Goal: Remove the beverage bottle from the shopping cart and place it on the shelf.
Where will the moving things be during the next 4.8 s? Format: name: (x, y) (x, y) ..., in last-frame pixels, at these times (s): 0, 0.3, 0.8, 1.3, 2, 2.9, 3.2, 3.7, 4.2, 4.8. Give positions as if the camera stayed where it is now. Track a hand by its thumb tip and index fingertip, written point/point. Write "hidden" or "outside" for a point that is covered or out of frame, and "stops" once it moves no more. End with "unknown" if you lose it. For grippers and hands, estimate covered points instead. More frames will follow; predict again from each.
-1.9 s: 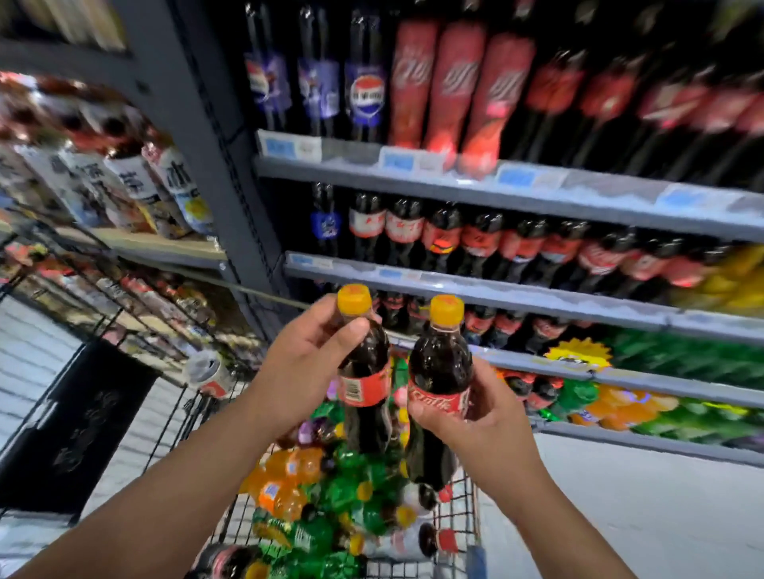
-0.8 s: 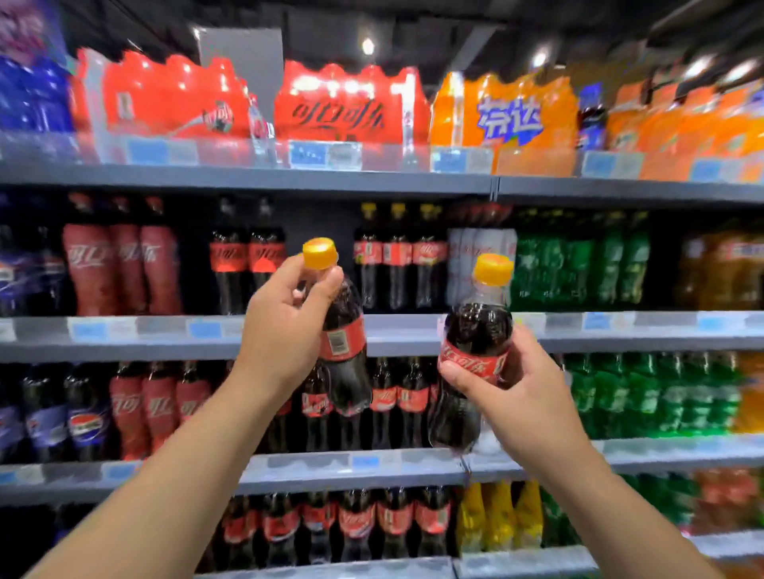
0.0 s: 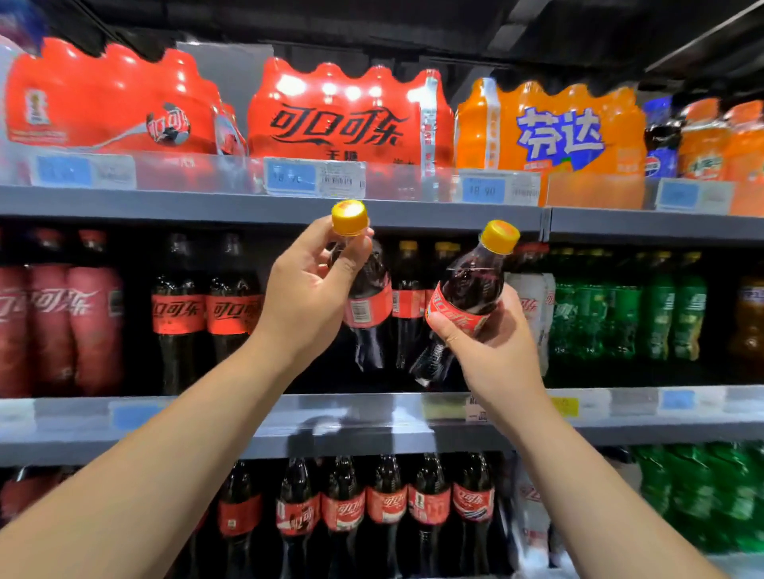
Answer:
yellow-capped Coca-Cola bottle: (366, 296) (371, 326) (369, 316) stops
yellow-capped Coca-Cola bottle: (460, 307) (439, 318) (417, 315) (417, 314) (415, 316) stops
left hand: (362, 241)/(371, 236) (376, 274)/(385, 268) (379, 256)/(379, 256) (382, 271)/(378, 262) (373, 319)/(360, 254) (382, 350)/(353, 307) (379, 353)/(357, 311) (377, 351)/(357, 316) stops
right hand: (431, 317)/(458, 284) (412, 326)/(432, 300) (400, 319)/(416, 319) (400, 323)/(418, 298) (398, 323)/(422, 296) (397, 349)/(425, 310) (401, 345)/(426, 314) stops

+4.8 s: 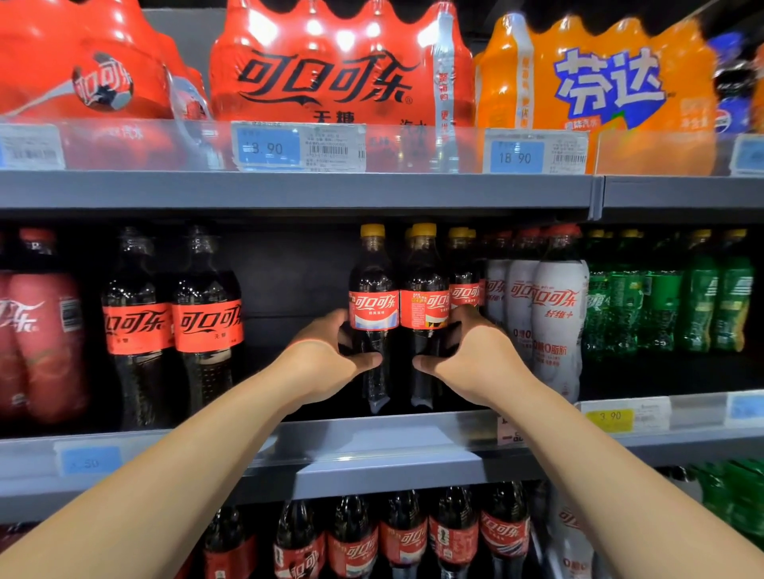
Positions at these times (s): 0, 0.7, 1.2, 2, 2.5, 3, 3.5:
yellow-capped Coca-Cola bottle: (374, 318) (402, 315) (381, 314) stops
yellow-capped Coca-Cola bottle: (424, 315) (462, 313) (431, 313) stops
left hand: (381, 356)/(364, 322) (406, 352)/(372, 305) (385, 351)/(361, 315) (376, 396)/(371, 347) outside/(385, 493) unknown
right hand: (413, 355)/(442, 315) (453, 351)/(476, 310) (422, 354)/(452, 314) (466, 401)/(466, 365) outside/(592, 538) unknown

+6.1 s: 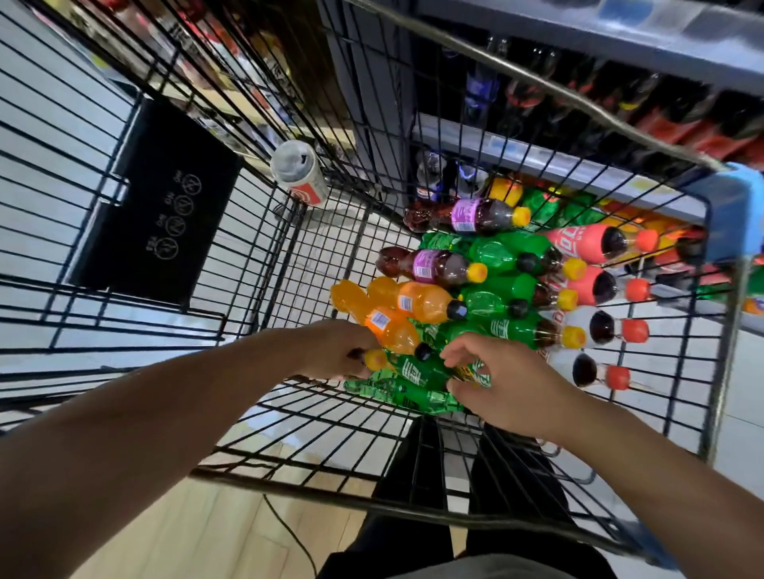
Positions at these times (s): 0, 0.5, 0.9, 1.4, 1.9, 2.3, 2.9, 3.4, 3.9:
yellow-capped Coca-Cola bottle: (349, 361) (428, 317) (535, 326) (620, 334) (627, 351) (627, 354) (630, 356) (719, 367) (698, 348)
orange Fanta bottle: (413, 300) (413, 300) (413, 300) (413, 300) (413, 300) (414, 303) (413, 301) (409, 295) (413, 280)
left hand: (369, 373)/(378, 360) (434, 275)/(440, 258) (520, 293)/(530, 268) (465, 282)/(472, 244) (455, 273)/(458, 245) (451, 321)/(459, 288) (455, 321)/(461, 292) (449, 315)/(457, 293) (422, 270)/(429, 243)
right hand: (445, 381)/(439, 355) (421, 357)/(442, 282) (493, 355)/(518, 309) (564, 364)/(585, 336) (569, 374)/(591, 348) (570, 379)/(595, 345) (583, 382)/(617, 342) (650, 392)/(699, 350) (625, 378)/(675, 325)

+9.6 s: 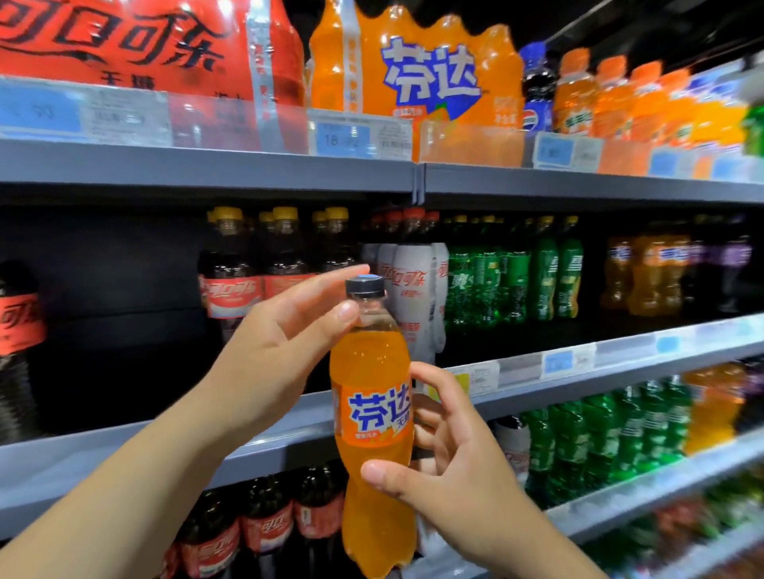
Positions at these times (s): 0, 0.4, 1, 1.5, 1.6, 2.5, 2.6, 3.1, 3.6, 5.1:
orange Fanta bottle: (374, 424) (572, 368) (760, 292) (760, 267) outside (699, 270) (700, 270) (702, 269) (693, 267) hidden
left hand: (350, 310)/(370, 274) (484, 376)/(494, 338) (665, 331)/(647, 299) (680, 312)/(674, 274) (686, 314)/(677, 276) (702, 269)/(687, 247) (703, 261)/(680, 240) (707, 269)/(689, 241) (692, 275)/(680, 255) (682, 409)/(641, 374)
right hand: (360, 480)/(393, 363) (556, 409)/(603, 326) (742, 320)/outside (736, 292)/outside (741, 291)/outside (700, 280)/(698, 255) (696, 281)/(689, 256) (701, 290)/(712, 258) (695, 286)/(707, 258) (752, 397)/(711, 363)

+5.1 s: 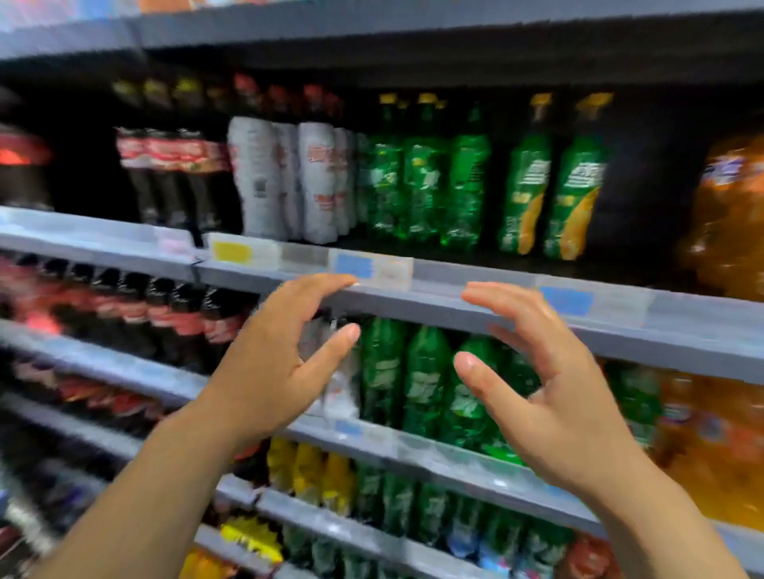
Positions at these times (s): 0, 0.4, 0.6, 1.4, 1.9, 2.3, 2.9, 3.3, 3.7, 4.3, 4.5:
left hand: (340, 328)/(344, 282) outside outside outside outside outside outside outside outside outside outside
right hand: (449, 356)/(448, 301) (10, 474)/(41, 392) outside outside outside outside outside outside outside outside outside

